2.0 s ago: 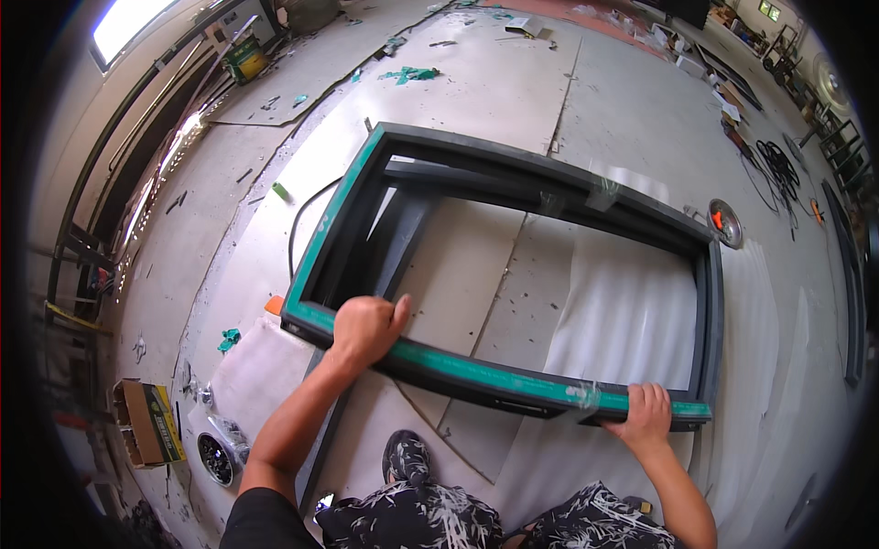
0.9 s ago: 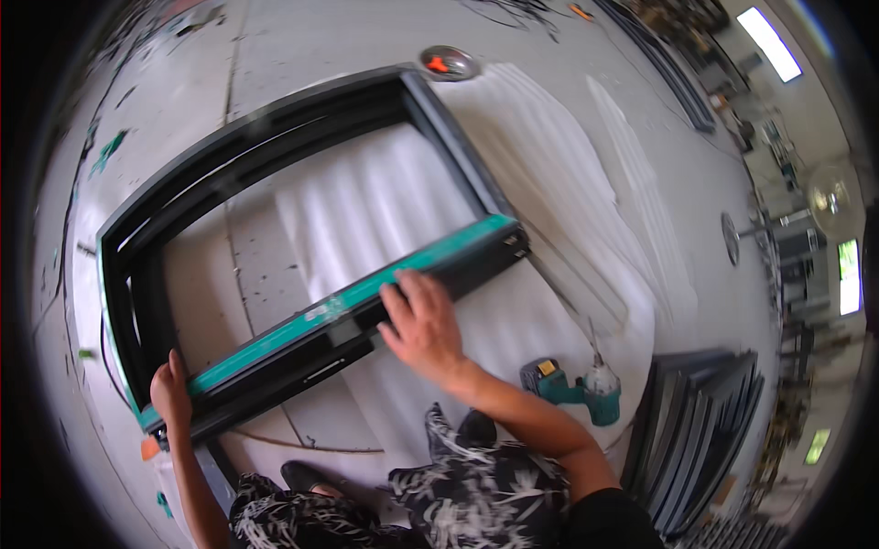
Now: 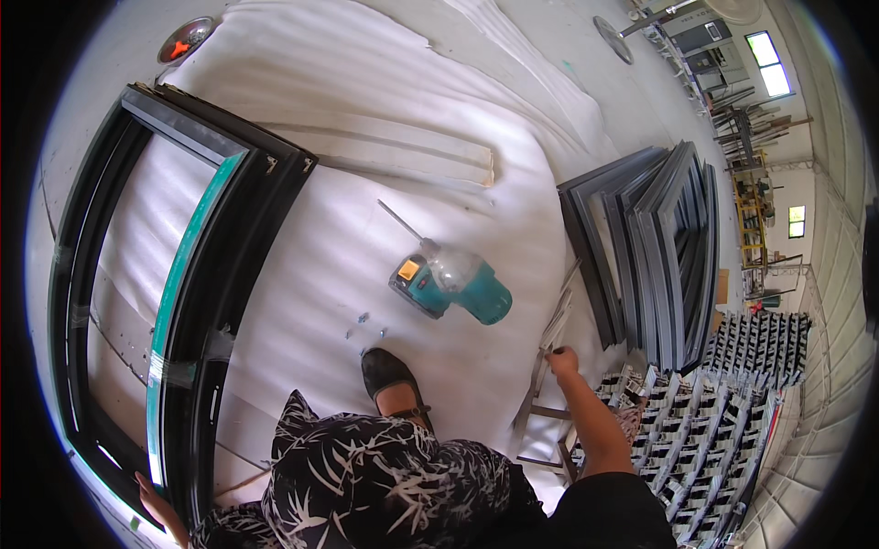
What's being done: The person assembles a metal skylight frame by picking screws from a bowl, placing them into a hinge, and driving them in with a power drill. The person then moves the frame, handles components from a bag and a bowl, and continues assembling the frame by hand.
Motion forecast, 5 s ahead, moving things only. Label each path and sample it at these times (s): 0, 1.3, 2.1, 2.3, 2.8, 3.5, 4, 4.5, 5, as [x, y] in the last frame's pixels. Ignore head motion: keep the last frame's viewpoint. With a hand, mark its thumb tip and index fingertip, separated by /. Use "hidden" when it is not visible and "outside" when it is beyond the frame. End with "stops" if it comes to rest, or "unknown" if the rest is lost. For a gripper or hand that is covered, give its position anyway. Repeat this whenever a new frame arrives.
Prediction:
black window frame with green tape: [174, 302] [153, 301] [184, 311] [172, 344] [174, 381] [160, 459] stops
flat metal hinge bars: [556, 329] [559, 327] hidden hidden hidden [99, 373] [184, 448] [223, 491] [214, 496]
clear plastic parts bag: hidden hidden hidden hidden hidden outside outside outside [250, 503]
left hand: [141, 475]/[137, 470] [132, 479]/[133, 477] [153, 461]/[149, 455] [136, 483]/[153, 496] [152, 496]/[150, 491] outside outside outside [239, 535]/[230, 519]
right hand: [548, 353]/[554, 350] [564, 330]/[569, 335] [581, 338]/[581, 335] [553, 329]/[564, 324] [607, 216]/[604, 209] [105, 429]/[120, 419] [186, 493]/[194, 476] [240, 521]/[235, 513] [231, 525]/[227, 516]

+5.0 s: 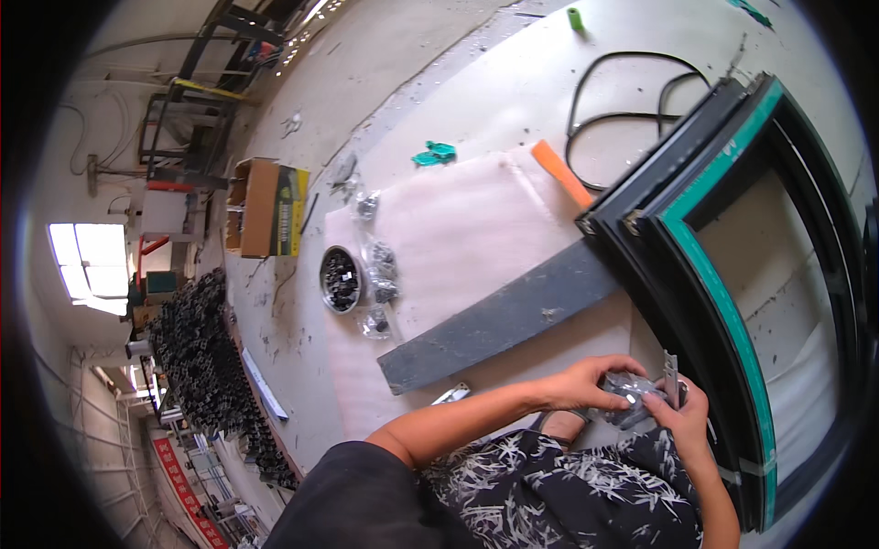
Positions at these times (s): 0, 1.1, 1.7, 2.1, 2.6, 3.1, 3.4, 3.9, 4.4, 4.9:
steel bowl of black clips: [341, 279] [341, 279] [341, 279] [341, 279] [341, 279] [329, 279] [379, 266] [529, 303] stops
flat metal hinge bars: [672, 384] [630, 405] [617, 404] [648, 363] [698, 392] [713, 373] [678, 363] [562, 359] [557, 366] [569, 367]
clear plastic parts bag: [626, 395] [596, 408] [596, 381] [613, 354] [621, 386] [644, 360] [602, 356] [516, 336] [500, 340] [518, 342]
left hand: [627, 394]/[639, 375] [615, 369]/[612, 377] [570, 287]/[581, 307] [584, 300]/[605, 313] [351, 301]/[377, 301] [340, 306]/[343, 303] [376, 309]/[377, 304] [475, 336]/[484, 338] [476, 345]/[467, 325] [484, 329]/[487, 311]
right hand: [646, 399]/[654, 400] [613, 399]/[627, 397] [596, 409]/[611, 386] [620, 381]/[626, 352] [628, 405]/[635, 378] [652, 382]/[659, 353] [618, 382]/[623, 352] [531, 340]/[535, 344] [532, 344]/[528, 354] [539, 365]/[539, 375]

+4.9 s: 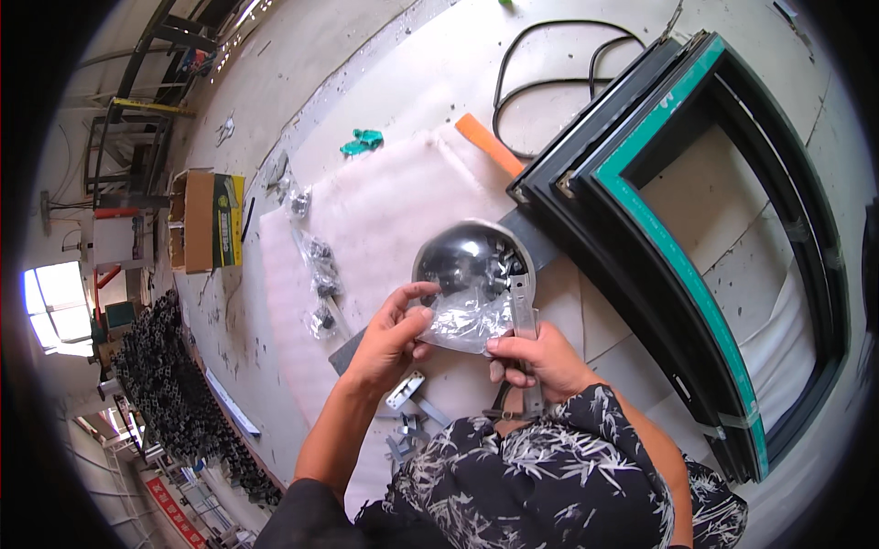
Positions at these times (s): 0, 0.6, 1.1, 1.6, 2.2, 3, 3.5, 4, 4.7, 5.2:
flat metal hinge bars: [526, 343] [514, 381] [564, 325] [566, 335] [567, 341] [805, 408] [702, 514] [681, 471] hidden hidden
clear plastic parts bag: [467, 320] [486, 400] stops
small metal latch fitting: hidden hidden hidden [538, 345] [548, 341] [791, 420] [699, 502] hidden hidden hidden
left hand: [432, 309]/[435, 291] [447, 346]/[441, 321] [445, 307]/[440, 288] [454, 286]/[457, 271] [443, 289]/[437, 283] [661, 391]/[693, 380] [635, 392]/[639, 389] [516, 372]/[514, 361] [319, 300]/[312, 299] [324, 278]/[308, 275]
right hand: [494, 343]/[495, 353] [523, 395]/[530, 386] [541, 342]/[544, 340] [543, 312]/[535, 319] [565, 309]/[542, 322] [779, 441]/[783, 409] [701, 498]/[702, 498] [689, 491]/[692, 487] [672, 439]/[674, 421] [620, 403]/[621, 387]

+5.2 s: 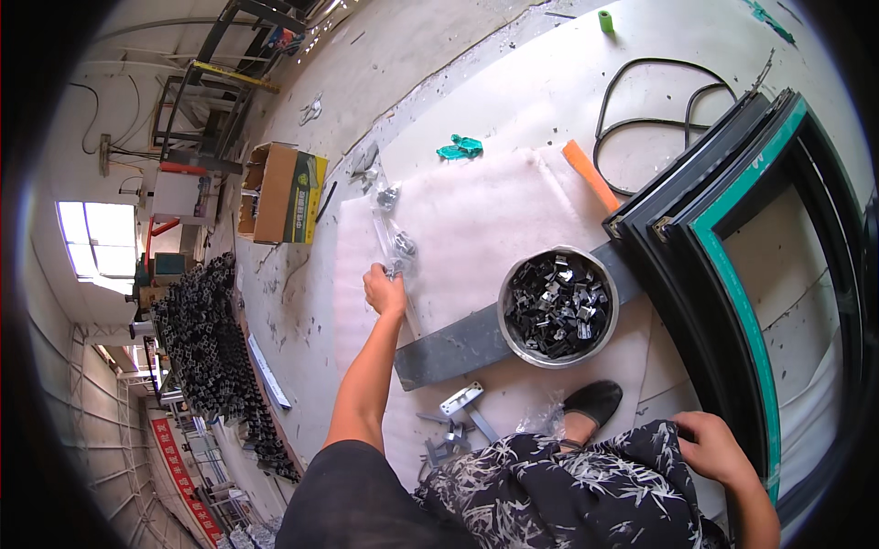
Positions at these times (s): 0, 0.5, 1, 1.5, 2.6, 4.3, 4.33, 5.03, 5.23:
clear plastic parts bag: [393, 270] [553, 343] [551, 413] [534, 351] [464, 284] hidden hidden hidden hidden
small metal slide fittings: hidden hidden hidden hidden hidden [712, 354] [722, 362] hidden outside
left hand: [397, 275]/[381, 269] [546, 357]/[546, 319] [567, 386]/[569, 378] [519, 315]/[525, 326] [416, 301]/[409, 294] [654, 343]/[667, 324] [674, 358]/[688, 338] unknown
right hand: [666, 442]/[669, 428] [575, 342]/[584, 312] [567, 392]/[584, 387] [588, 335]/[605, 354] [566, 366]/[571, 376] [706, 368]/[698, 339] [713, 379]/[711, 349] unknown

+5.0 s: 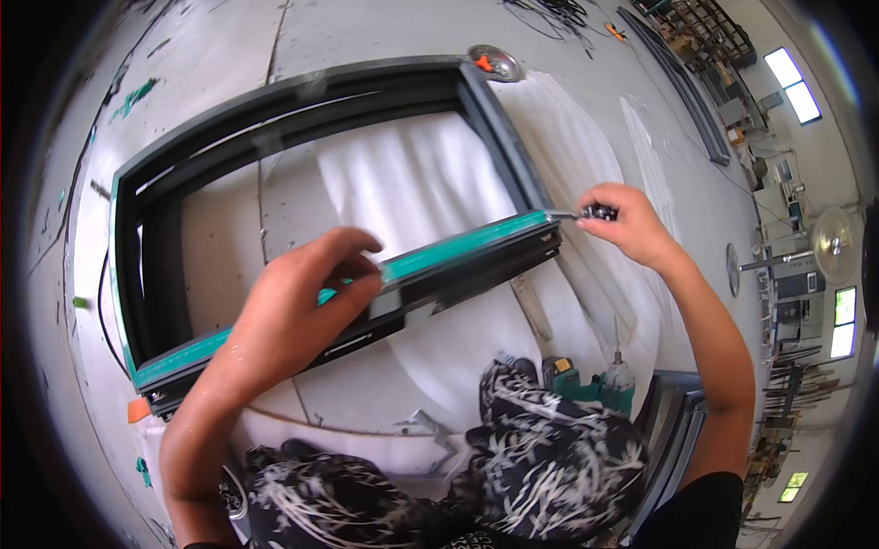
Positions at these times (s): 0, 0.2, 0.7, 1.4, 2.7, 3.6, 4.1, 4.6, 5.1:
black window frame with green tape: [385, 274] [385, 274] [360, 268] [354, 272] [357, 266] stops
small metal slide fittings: [588, 213] [596, 226] [555, 231] [551, 232] [564, 254] [554, 246] stops
left hand: [365, 290]/[370, 253] [418, 277]/[415, 252] [492, 270]/[493, 207] [497, 259]/[491, 213] stops
right hand: [581, 231]/[580, 217] [592, 233]/[592, 224] [555, 237]/[553, 230] [547, 237]/[550, 226] [559, 243]/[553, 245] [557, 244]/[550, 246] [557, 243]/[549, 245] [548, 248]/[549, 243] [534, 321]/[538, 314]

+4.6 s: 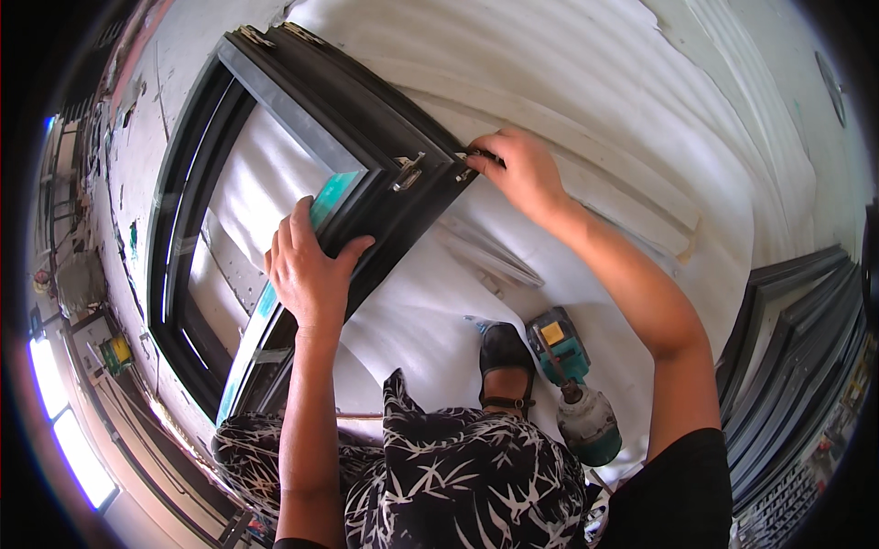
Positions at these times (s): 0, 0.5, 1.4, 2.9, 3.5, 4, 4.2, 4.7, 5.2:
thin metal strip: hidden [497, 258] [526, 126] [510, 124] [511, 126] [502, 123] [502, 126] [499, 121] [501, 112]
right hand: [473, 161]/[477, 148] [502, 271]/[508, 258] [521, 137]/[518, 140] [500, 144]/[497, 146] [501, 148]/[500, 149] [494, 141]/[481, 142] [491, 146]/[484, 148] [481, 140]/[480, 143] [478, 141]/[483, 143]

